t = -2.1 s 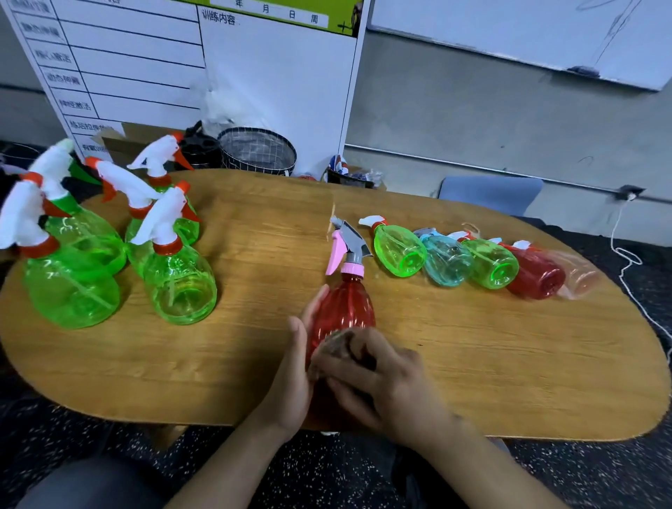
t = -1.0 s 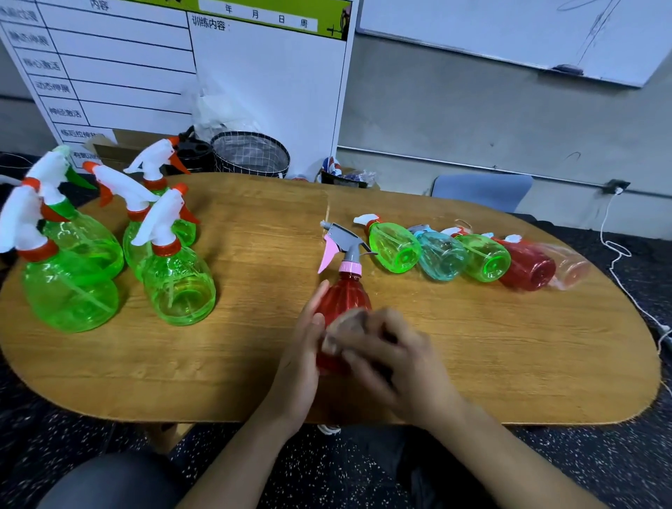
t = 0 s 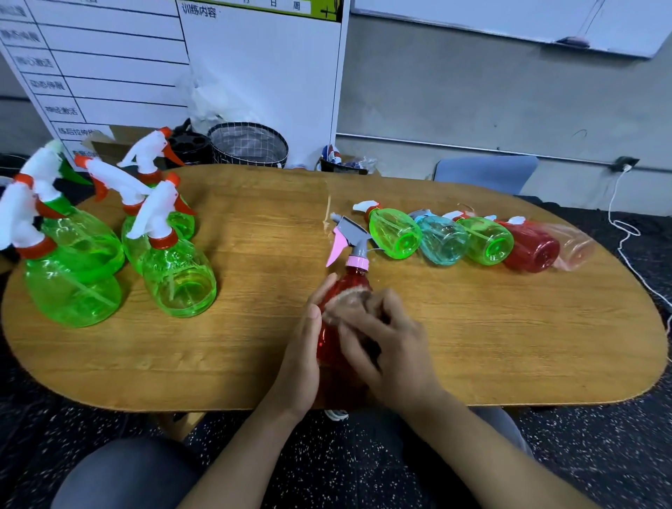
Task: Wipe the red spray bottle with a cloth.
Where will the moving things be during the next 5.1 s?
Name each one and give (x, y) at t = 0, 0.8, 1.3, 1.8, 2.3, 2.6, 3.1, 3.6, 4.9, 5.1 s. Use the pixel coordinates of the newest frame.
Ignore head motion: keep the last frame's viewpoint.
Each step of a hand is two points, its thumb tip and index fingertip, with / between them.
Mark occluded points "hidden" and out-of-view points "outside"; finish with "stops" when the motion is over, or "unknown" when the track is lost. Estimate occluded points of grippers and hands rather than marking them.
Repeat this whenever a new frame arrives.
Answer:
red spray bottle with grey and pink trigger: (344, 292) (350, 309) (338, 299) (338, 313) (347, 314) (345, 301) (343, 306) (355, 316) (342, 310) (337, 310)
brown plaid cloth: (351, 303) (390, 307) (336, 341) (356, 298) (383, 298) (349, 323) (392, 337) (374, 286) (376, 291) (364, 286)
left hand: (325, 298)/(334, 277) (339, 313)/(332, 270) (317, 298)/(323, 268) (321, 301)/(334, 274) (321, 299)/(336, 274) (322, 296)/(330, 272) (359, 315)/(333, 269) (336, 310)/(344, 276) (314, 294)/(333, 266) (309, 294)/(330, 265)
right hand: (345, 323)/(335, 303) (392, 291)/(383, 274) (333, 365)/(319, 347) (347, 316)/(339, 294) (365, 278)/(358, 260) (342, 346)/(331, 322) (397, 314)/(387, 296) (381, 274)/(372, 256) (365, 298)/(354, 279) (353, 296)/(344, 275)

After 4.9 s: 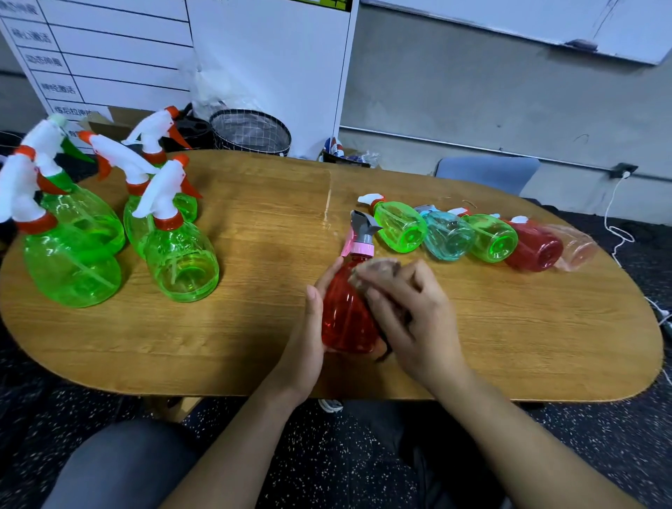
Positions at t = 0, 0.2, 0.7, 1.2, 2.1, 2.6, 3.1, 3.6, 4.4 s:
brown plaid cloth: (384, 281) (372, 277) (382, 321) (393, 330) (353, 334) (352, 308) (380, 279) (354, 330) (389, 290)
left hand: (324, 282)/(341, 255) (319, 281)/(337, 254) (349, 291)/(345, 258) (352, 298)/(348, 262) (323, 280)/(343, 258) (309, 283)/(336, 264) (310, 287)/(340, 268) (330, 280)/(339, 258) (331, 289)/(334, 258)
right hand: (374, 288)/(362, 269) (361, 286)/(351, 264) (383, 335)/(368, 314) (400, 301)/(394, 281) (349, 359)/(336, 336) (343, 332)/(332, 308) (362, 274)/(353, 257) (351, 351)/(340, 331) (391, 262)/(389, 242)

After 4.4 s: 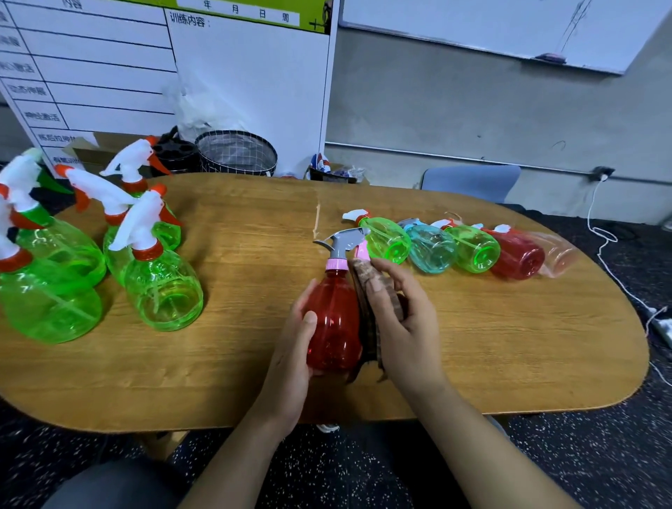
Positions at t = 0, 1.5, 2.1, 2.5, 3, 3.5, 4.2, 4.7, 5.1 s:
red spray bottle with grey and pink trigger: (335, 311) outside outside (424, 226) (369, 305) (347, 320) (341, 320) (348, 315) (348, 310)
brown plaid cloth: (373, 310) hidden hidden (480, 288) (407, 326) (372, 296) (365, 301) (372, 282) (349, 351)

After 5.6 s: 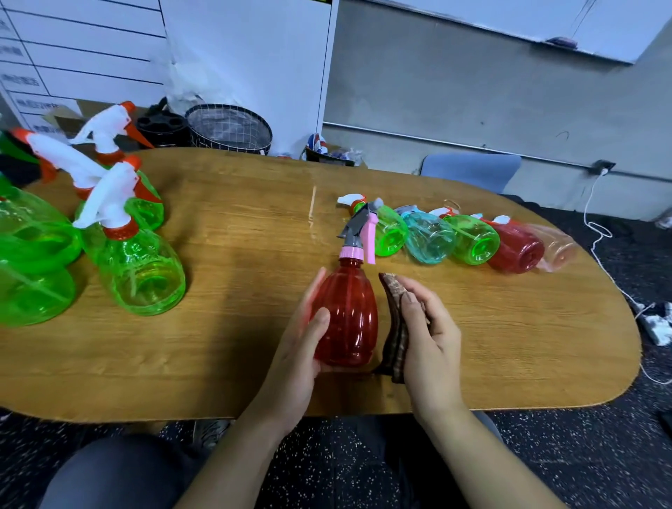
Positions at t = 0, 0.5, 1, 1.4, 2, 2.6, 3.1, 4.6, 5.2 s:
red spray bottle with grey and pink trigger: (348, 301) (332, 296) (345, 308) (348, 306) (333, 306) (339, 303) (349, 308) (336, 306) (343, 306)
brown plaid cloth: (395, 327) (350, 307) (377, 291) (341, 353) (355, 304) (388, 335) (387, 300) (375, 301) (384, 242)
left hand: (331, 308)/(325, 267) (322, 310)/(328, 274) (322, 307)/(329, 271) (321, 306)/(332, 273) (309, 306)/(332, 281) (357, 330)/(325, 271) (325, 312)/(330, 275) (330, 318)/(326, 277) (363, 339)/(330, 277)
right hand: (408, 295)/(395, 280) (347, 329)/(334, 307) (369, 279)/(356, 259) (338, 382)/(322, 362) (343, 326)/(334, 301) (389, 302)/(386, 290) (379, 278)/(372, 260) (366, 293)/(369, 264) (373, 239)/(370, 220)

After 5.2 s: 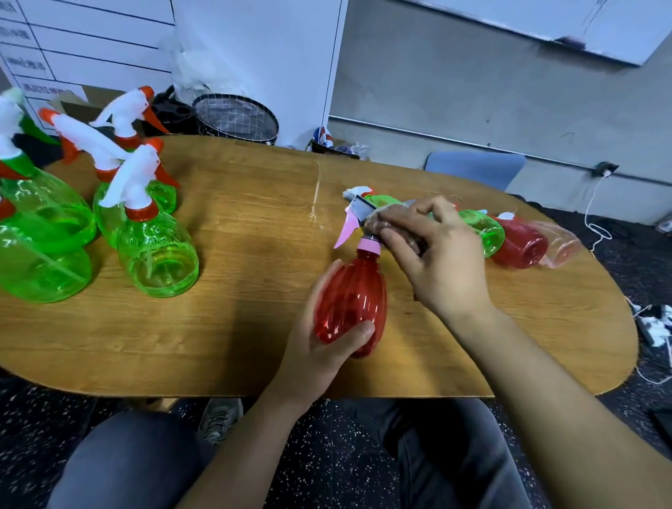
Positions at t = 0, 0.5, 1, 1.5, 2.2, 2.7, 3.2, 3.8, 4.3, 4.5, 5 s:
red spray bottle with grey and pink trigger: (355, 292) (356, 294) (362, 295) (361, 294) (360, 294) (355, 291) (355, 291) (360, 293) (343, 280) (342, 276) (351, 292)
brown plaid cloth: (397, 231) (378, 237) (384, 207) (386, 219) (425, 221) (428, 253) (401, 245) (366, 197) (401, 253) (386, 311) (387, 328)
left hand: (374, 323)/(342, 264) (373, 326)/(344, 268) (382, 337)/(354, 270) (381, 337)/(354, 270) (383, 340)/(353, 268) (379, 334)/(348, 265) (379, 329)/(347, 264) (385, 335)/(348, 264) (363, 315)/(328, 261) (342, 305)/(320, 260) (349, 297)/(334, 269)
right hand: (386, 228)/(384, 209) (369, 247)/(360, 233) (375, 213)/(372, 200) (380, 228)/(373, 212) (407, 194)/(404, 180) (395, 225)/(392, 233) (381, 215)/(376, 215) (356, 202)/(349, 189) (397, 218)/(384, 213) (384, 287)/(369, 271) (385, 296)/(371, 279)

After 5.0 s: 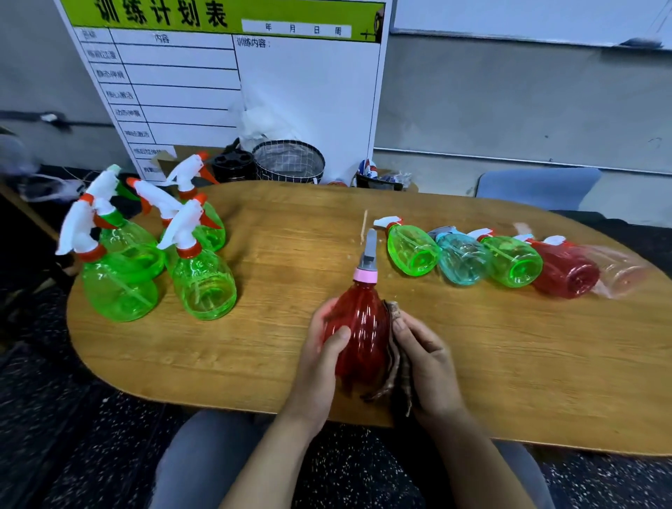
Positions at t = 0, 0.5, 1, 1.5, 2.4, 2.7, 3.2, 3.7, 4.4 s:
brown plaid cloth: (397, 357) (396, 359) (400, 358) (430, 313) (395, 260) (385, 267) (408, 256) (410, 289) (432, 310)
left hand: (354, 325)/(346, 298) (339, 318)/(342, 289) (369, 327)/(347, 295) (378, 345)/(347, 291) (382, 349)/(354, 293) (385, 354)/(356, 293) (385, 354)/(357, 295) (378, 347)/(349, 292) (379, 348)/(350, 292)
right hand: (394, 325)/(383, 308) (396, 328)/(390, 311) (400, 325)/(392, 308) (431, 280)/(430, 265) (387, 264)/(383, 248) (374, 278)/(370, 262) (396, 255)/(396, 240) (399, 290)/(395, 272) (416, 284)/(414, 270)

